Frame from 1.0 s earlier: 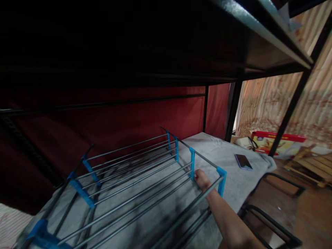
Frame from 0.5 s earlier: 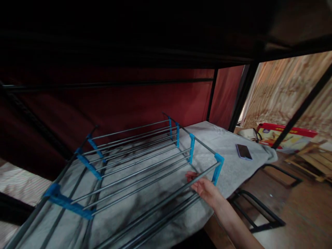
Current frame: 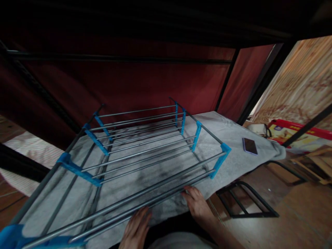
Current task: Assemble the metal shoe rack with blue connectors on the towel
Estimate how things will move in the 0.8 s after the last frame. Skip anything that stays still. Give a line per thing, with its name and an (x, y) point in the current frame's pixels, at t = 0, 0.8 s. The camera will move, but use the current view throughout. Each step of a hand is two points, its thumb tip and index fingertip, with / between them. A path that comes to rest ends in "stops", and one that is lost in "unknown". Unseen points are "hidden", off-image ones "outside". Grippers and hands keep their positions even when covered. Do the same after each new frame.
left hand: (146, 228)/(152, 214) (142, 219)/(152, 206)
right hand: (189, 201)/(180, 195) (191, 182)/(186, 173)

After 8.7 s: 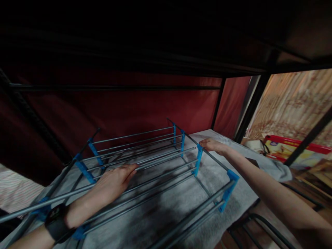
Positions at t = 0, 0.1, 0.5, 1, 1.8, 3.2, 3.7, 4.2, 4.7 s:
long gray metal rod: (124, 172) (127, 171) (134, 172) (137, 170) (137, 171) (138, 173) (143, 176) (157, 172) (158, 173)
left hand: (135, 170)/(139, 170) (137, 171)/(142, 170) (139, 174)/(144, 171) (142, 171)/(146, 170) (143, 172)/(146, 170) (144, 173)/(147, 172) (147, 176)/(152, 175) unknown

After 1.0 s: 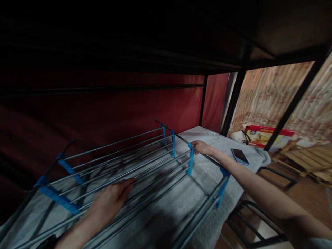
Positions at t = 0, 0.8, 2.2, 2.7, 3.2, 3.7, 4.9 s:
long gray metal rod: (123, 184) (124, 185) (126, 187) (132, 190) (149, 180) (150, 181) (136, 189)
metal shoe rack with blue connectors: (137, 185) (138, 186) (139, 186) (133, 197) (133, 197) (133, 199) (127, 204)
left hand: (130, 185)/(136, 181) (131, 185)/(136, 181) (133, 187)/(137, 183) (136, 190)/(142, 186) unknown
right hand: (189, 148)/(190, 150) (190, 148)/(191, 150) (191, 149)/(190, 151) (171, 173)/(163, 165) (169, 172)/(161, 174) (173, 171)/(164, 172) (110, 210)/(93, 212)

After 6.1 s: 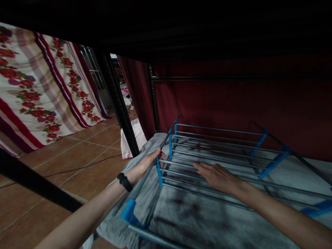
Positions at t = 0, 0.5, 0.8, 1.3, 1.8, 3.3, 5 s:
long gray metal rod: (227, 175) (227, 175) (227, 175) (227, 175) (227, 174) (228, 176) (214, 172)
right hand: (200, 174)/(190, 165) (201, 172)/(191, 164) (201, 174)/(191, 165) (200, 172)/(190, 165) (200, 173)/(190, 165) (197, 170)/(199, 175) (193, 169)/(195, 169)

